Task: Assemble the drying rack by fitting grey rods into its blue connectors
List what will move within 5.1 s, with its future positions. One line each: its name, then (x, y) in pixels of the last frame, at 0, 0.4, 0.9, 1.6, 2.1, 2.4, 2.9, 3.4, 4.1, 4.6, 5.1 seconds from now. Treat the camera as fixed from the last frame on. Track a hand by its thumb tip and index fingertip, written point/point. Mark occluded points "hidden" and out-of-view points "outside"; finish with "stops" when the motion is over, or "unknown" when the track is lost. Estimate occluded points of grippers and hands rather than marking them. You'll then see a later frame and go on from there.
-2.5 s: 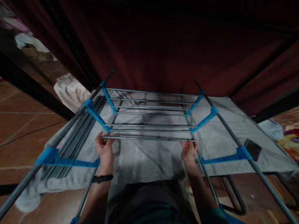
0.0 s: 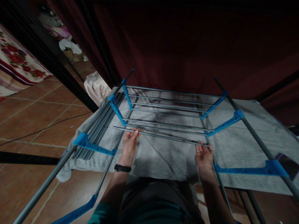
grey metal rod: (159, 136) (158, 136) (157, 135) (159, 136) (160, 137) (161, 137) (166, 138) (167, 139) stops
left hand: (138, 132)/(135, 130) (139, 132)/(136, 131) (139, 131)/(135, 131) (137, 131)/(135, 134) (135, 131)/(134, 134) (136, 132)/(134, 136) (139, 133)/(137, 137) (146, 137)/(145, 139) (144, 139)/(148, 136) (144, 139)/(148, 136) (142, 138)/(145, 135)
right hand: (203, 146)/(209, 145) (203, 146)/(209, 145) (203, 144)/(208, 144) (204, 143)/(205, 145) (203, 144)/(204, 144) (202, 144)/(204, 146) (201, 145)/(203, 145) stops

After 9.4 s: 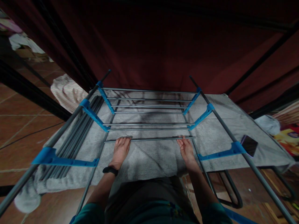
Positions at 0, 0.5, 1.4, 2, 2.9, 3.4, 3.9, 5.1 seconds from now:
grey metal rod: (151, 139) (151, 139) (152, 139) (151, 134) (154, 130) (151, 131) (151, 131) (151, 136)
left hand: (130, 143)/(132, 141) (130, 143)/(132, 139) (128, 142)/(131, 139) (117, 140)/(118, 137) (110, 142)/(110, 140) (107, 142)/(105, 141) (111, 142)/(107, 140) (119, 138)/(117, 138)
right hand: (183, 139)/(185, 141) (183, 139)/(185, 141) (184, 137)/(185, 140) (185, 133)/(186, 133) (185, 123)/(185, 124) (184, 123)/(184, 123) (185, 121)/(185, 122) (182, 133)/(182, 133)

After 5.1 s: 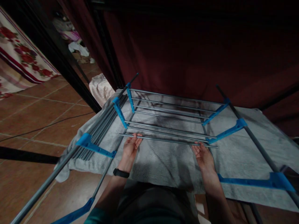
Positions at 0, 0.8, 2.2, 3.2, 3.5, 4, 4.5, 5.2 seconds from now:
grey metal rod: (166, 140) (164, 145) (163, 144) (165, 143) (164, 144) (164, 143) (164, 144) (163, 146)
left hand: (136, 136)/(135, 136) (142, 141)/(141, 142) (142, 141)/(140, 143) (143, 141)/(141, 143) (143, 141)/(142, 142) (144, 141)/(141, 144) (144, 141)/(141, 144) (142, 141)/(139, 144)
right hand: (200, 144)/(201, 144) (196, 150)/(196, 150) (193, 149)/(193, 148) (194, 147)/(194, 148) (194, 147)/(195, 149) (194, 146)/(195, 148) (194, 146)/(195, 148) (194, 148)/(197, 150)

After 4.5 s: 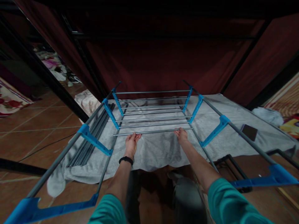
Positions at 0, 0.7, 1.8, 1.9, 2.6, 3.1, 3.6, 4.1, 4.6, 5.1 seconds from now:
grey metal rod: (154, 132) (154, 133) (159, 129) (159, 129) (155, 128) (153, 127) (151, 127) (151, 127) (157, 127) (160, 127)
left hand: (136, 133)/(134, 136) (134, 134)/(132, 136) (141, 129)/(140, 129) (141, 128)/(140, 129) (139, 128)/(137, 131) (138, 129)/(137, 128) (125, 131)/(125, 129) (126, 131)/(127, 129) (133, 128)/(133, 127) (127, 127)/(126, 128)
right hand: (179, 128)/(180, 129) (179, 128)/(181, 129) (180, 127)/(181, 127) (180, 127)/(181, 127) (179, 125)/(179, 124) (181, 124)/(182, 124) (181, 123)/(181, 122) (181, 122)/(181, 122) (183, 124)/(183, 123) (183, 125)/(183, 125)

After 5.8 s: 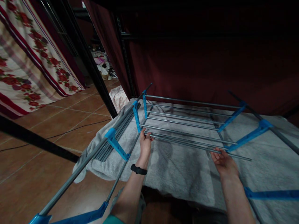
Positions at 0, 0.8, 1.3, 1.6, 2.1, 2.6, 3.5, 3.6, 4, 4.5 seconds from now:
grey metal rod: (192, 145) (190, 144) (187, 145) (186, 146) (179, 143) (180, 142) (179, 142) (180, 142) (187, 145) (188, 147)
left hand: (150, 134)/(146, 128) (155, 138)/(159, 138) (167, 144)/(169, 143) (169, 145)/(171, 144) (163, 142)/(166, 140) (166, 141)/(168, 141) (169, 142)/(170, 140) (170, 141)/(171, 140) (172, 145)/(177, 143) (175, 148)/(181, 144)

